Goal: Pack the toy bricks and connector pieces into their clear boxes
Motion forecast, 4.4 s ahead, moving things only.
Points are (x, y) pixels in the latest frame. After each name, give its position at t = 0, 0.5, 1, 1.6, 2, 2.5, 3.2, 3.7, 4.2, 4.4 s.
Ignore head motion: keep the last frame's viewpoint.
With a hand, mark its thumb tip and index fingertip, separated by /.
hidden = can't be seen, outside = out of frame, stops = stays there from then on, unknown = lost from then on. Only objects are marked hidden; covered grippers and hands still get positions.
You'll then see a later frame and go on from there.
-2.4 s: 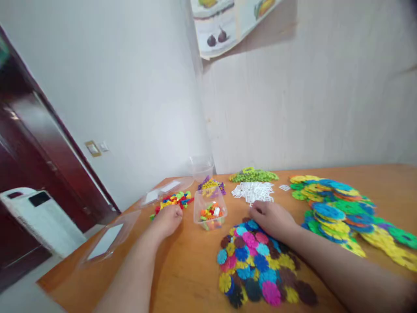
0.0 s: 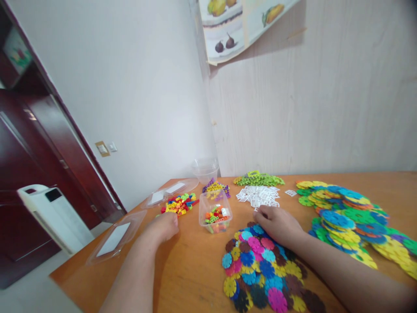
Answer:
blue square toy brick: hidden hidden hidden hidden hidden hidden (196, 198) (216, 200) stops
small red toy brick: (178, 223) (188, 198) (194, 218) (193, 217) hidden hidden hidden hidden hidden hidden
left hand: (173, 233)/(173, 232) (186, 201)/(188, 200) (165, 210)/(168, 212) (193, 218)/(193, 221) (190, 198)/(191, 194) (169, 211)/(169, 209) (188, 196)/(191, 198) (180, 212)/(184, 211) (184, 218)/(184, 217) (183, 213)/(182, 217)

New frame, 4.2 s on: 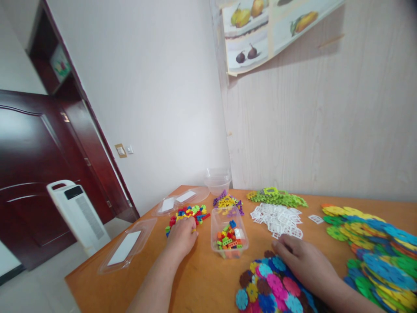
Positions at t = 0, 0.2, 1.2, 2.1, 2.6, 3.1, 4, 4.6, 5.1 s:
yellow toy brick: hidden hidden (208, 212) (223, 225) (223, 225) (223, 225) (223, 225) hidden hidden
left hand: (195, 233)/(194, 232) (194, 227)/(193, 232) (203, 216)/(202, 214) (198, 212)/(199, 208) (193, 231)/(194, 234) (202, 213)/(202, 210) (187, 237)/(183, 236) (187, 234)/(183, 237) (185, 246)/(184, 243)

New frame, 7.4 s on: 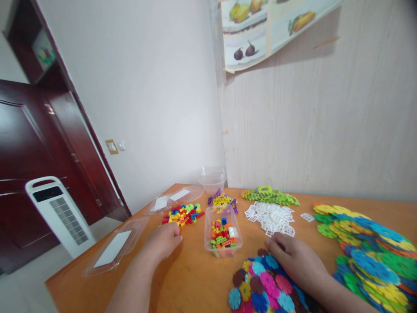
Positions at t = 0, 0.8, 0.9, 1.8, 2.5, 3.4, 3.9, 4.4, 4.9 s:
pile of small multicolored toy bricks: (182, 217) (182, 217) (182, 217) (182, 217) (170, 221) (173, 222) (173, 238) (183, 251) (195, 267)
left hand: (179, 238)/(177, 238) (189, 210)/(189, 204) (173, 204)/(174, 204) (156, 211)/(163, 213) (170, 196)/(179, 204) (176, 202)/(178, 203) (173, 204)/(183, 212) unknown

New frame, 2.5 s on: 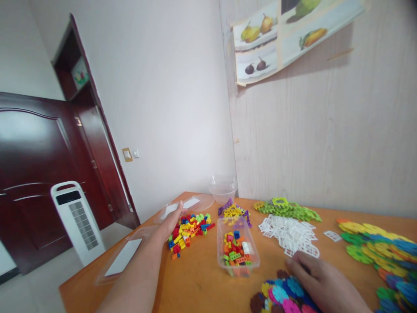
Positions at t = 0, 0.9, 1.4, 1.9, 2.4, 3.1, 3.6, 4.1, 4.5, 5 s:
pile of small multicolored toy bricks: (189, 230) (192, 232) (197, 248) (208, 264) (223, 284) stops
left hand: (181, 204)/(189, 212) (187, 210)/(189, 212) (184, 212)/(193, 221) unknown

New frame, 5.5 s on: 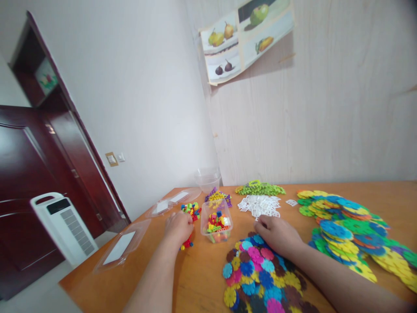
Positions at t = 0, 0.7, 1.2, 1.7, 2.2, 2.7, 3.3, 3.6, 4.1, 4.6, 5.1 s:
left hand: (190, 225)/(192, 226) (198, 206)/(198, 205) (187, 224)/(187, 226) (188, 227)/(190, 226) (197, 208)/(197, 209) (187, 233)/(192, 232) (193, 226)/(191, 229) (197, 206)/(195, 203) (190, 235)/(191, 235) (196, 216)/(197, 216) (191, 232)/(187, 238)

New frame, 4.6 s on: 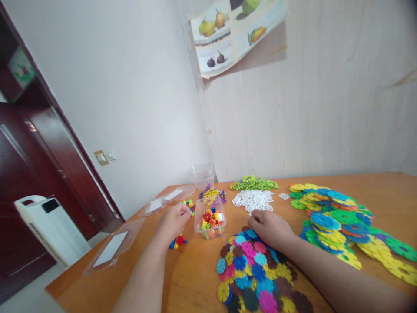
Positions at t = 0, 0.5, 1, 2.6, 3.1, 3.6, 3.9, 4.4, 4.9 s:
pile of small multicolored toy bricks: (187, 208) (187, 208) (187, 208) (187, 208) (187, 208) (187, 208) (187, 208) (183, 207) (176, 213)
small blue toy brick: hidden hidden hidden (186, 241) (186, 241) (186, 241) (186, 241) (186, 241) (197, 229)
left hand: (190, 213)/(190, 213) (185, 230)/(181, 236) (184, 235)/(187, 234) (182, 229)/(181, 232) unknown

